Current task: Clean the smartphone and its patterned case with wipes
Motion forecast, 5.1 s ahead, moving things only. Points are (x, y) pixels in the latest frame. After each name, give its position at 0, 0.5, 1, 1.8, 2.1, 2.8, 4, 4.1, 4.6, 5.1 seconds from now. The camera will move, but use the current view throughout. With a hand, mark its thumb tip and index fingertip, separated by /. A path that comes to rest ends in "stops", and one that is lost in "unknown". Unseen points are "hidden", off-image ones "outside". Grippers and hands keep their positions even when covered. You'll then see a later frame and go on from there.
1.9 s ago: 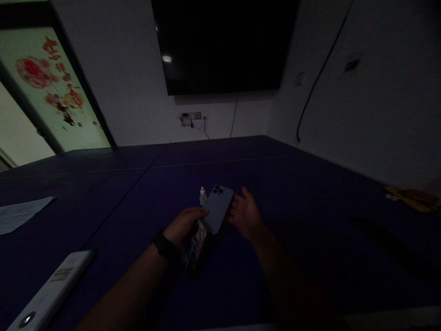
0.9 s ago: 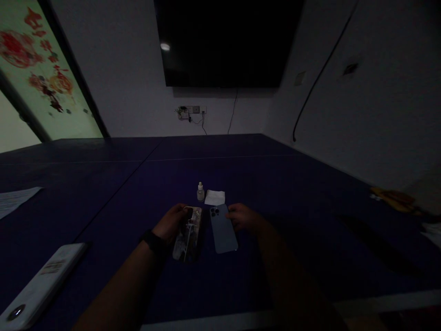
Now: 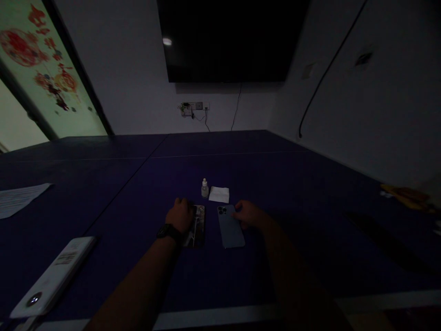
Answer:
left hand: (189, 207)/(188, 208) (188, 208)/(189, 207) (186, 209)/(190, 207) (170, 201)/(169, 193) (174, 203)/(174, 195) (175, 202)/(174, 195) (209, 179)/(207, 177) (208, 180)/(207, 179) stops
right hand: (229, 212)/(231, 211) (232, 214)/(235, 212) (231, 216)/(234, 215) (242, 199)/(245, 192) (238, 201)/(242, 192) (235, 200)/(241, 191) (234, 191)/(238, 187) (232, 191)/(235, 186) (227, 196)/(228, 188) (227, 196)/(229, 189)

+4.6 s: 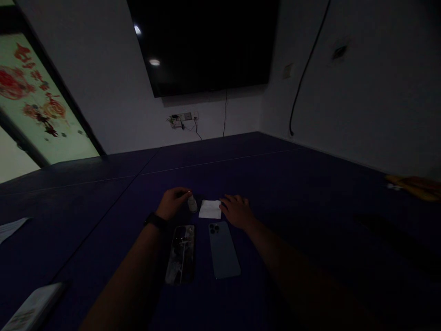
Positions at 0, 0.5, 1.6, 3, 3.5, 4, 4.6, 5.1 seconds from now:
white folded wipe: (210, 209) (211, 209) (211, 210) (214, 198) (210, 207) stops
small white bottle cap: (190, 195) (190, 197) (191, 198) (190, 184) (198, 190) stops
left hand: (193, 193)/(192, 194) (193, 195)/(192, 198) (194, 196)/(189, 200) (191, 179)/(187, 183) (197, 185)/(196, 189) (198, 187)/(197, 193) (197, 185)/(197, 190) (196, 184)/(194, 189)
right hand: (219, 210)/(220, 200) (219, 210)/(221, 201) (220, 210)/(221, 201) (220, 194)/(216, 194) (216, 197)/(212, 198) (216, 197)/(212, 198) unknown

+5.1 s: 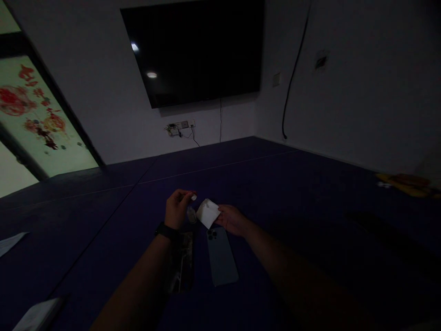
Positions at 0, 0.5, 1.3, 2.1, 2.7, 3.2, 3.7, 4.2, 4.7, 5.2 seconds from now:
patterned phone case: (182, 263) (182, 263) (182, 263) (182, 263) (182, 263) (181, 252) (184, 240) (188, 249) (170, 249) (177, 248)
small white bottle cap: (194, 198) (194, 198) (197, 202) (187, 201) (188, 206) stops
left hand: (192, 191)/(190, 196) (194, 194)/(194, 198) (197, 196)/(195, 199) (187, 194)/(185, 197) (186, 199)/(182, 198) (197, 252)/(173, 267) (192, 258)/(181, 243) (170, 234)/(188, 234) (154, 230)/(178, 232) (174, 235)/(181, 239)

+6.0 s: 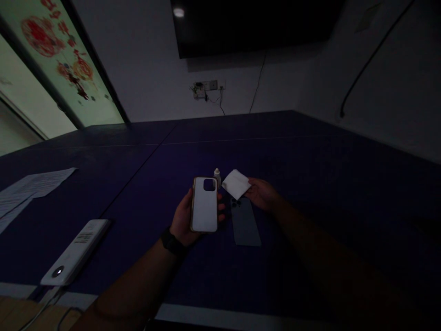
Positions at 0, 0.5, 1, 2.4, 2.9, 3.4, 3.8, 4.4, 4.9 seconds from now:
patterned phone case: (205, 205) (213, 214) (219, 217) (221, 222) (222, 220) (220, 218) stops
white folded wipe: (236, 184) (258, 164) (243, 181) (216, 200) (220, 204) (213, 205) (212, 217) (212, 210) (213, 219)
left hand: (194, 187)/(215, 188) (204, 192)/(223, 194) (205, 195)/(229, 201) (204, 196)/(227, 196) (203, 196)/(229, 196) (201, 196)/(226, 197) stops
right hand: (245, 176)/(241, 178) (270, 163)/(269, 159) (248, 184)/(243, 182) (225, 214)/(210, 205) (225, 217)/(210, 209) (226, 224)/(205, 215) (225, 228)/(205, 222) (225, 225)/(205, 222) (224, 227)/(206, 228)

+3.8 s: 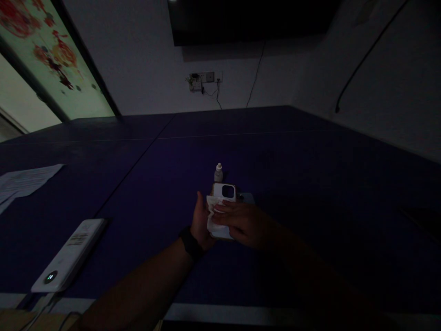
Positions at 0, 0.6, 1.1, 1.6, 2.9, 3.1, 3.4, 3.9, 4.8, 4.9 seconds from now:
white folded wipe: (216, 212) (216, 206) (218, 214) (217, 215) (219, 211) (239, 183) (223, 196) (229, 199) (225, 200) (225, 200)
right hand: (230, 224)/(209, 218) (230, 220)/(209, 219) (229, 222)/(211, 224) (231, 222)/(212, 222) (230, 220)/(212, 217) (250, 190)/(236, 184) (232, 215)/(211, 206) (236, 215)/(218, 208) (235, 219)/(217, 212) (235, 218)/(219, 212)

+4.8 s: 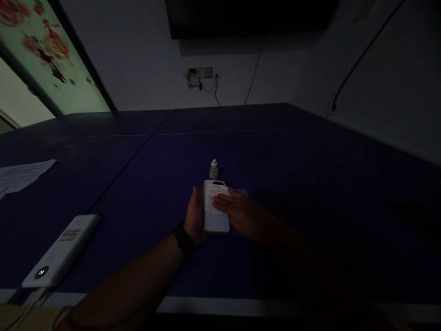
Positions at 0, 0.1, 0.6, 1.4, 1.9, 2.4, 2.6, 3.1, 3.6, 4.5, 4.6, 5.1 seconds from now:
white folded wipe: (218, 196) (219, 196) (217, 197) (220, 192) (222, 199) (211, 216) (212, 218) (215, 204) (214, 218) (225, 203) (222, 214) (222, 198)
left hand: (198, 186)/(221, 184) (198, 186)/(221, 184) (198, 186)/(220, 183) (197, 186)/(220, 184) (197, 186)/(219, 183) (191, 185)/(213, 181) stops
right hand: (228, 215)/(210, 208) (228, 213)/(212, 208) (229, 215)/(210, 208) (216, 217)/(211, 203) (220, 214)/(213, 208) (212, 242)/(202, 215) (211, 251)/(199, 222) (212, 237)/(204, 210) (211, 243)/(201, 225) (221, 226)/(213, 220) (220, 232)/(213, 227) (221, 220)/(213, 219)

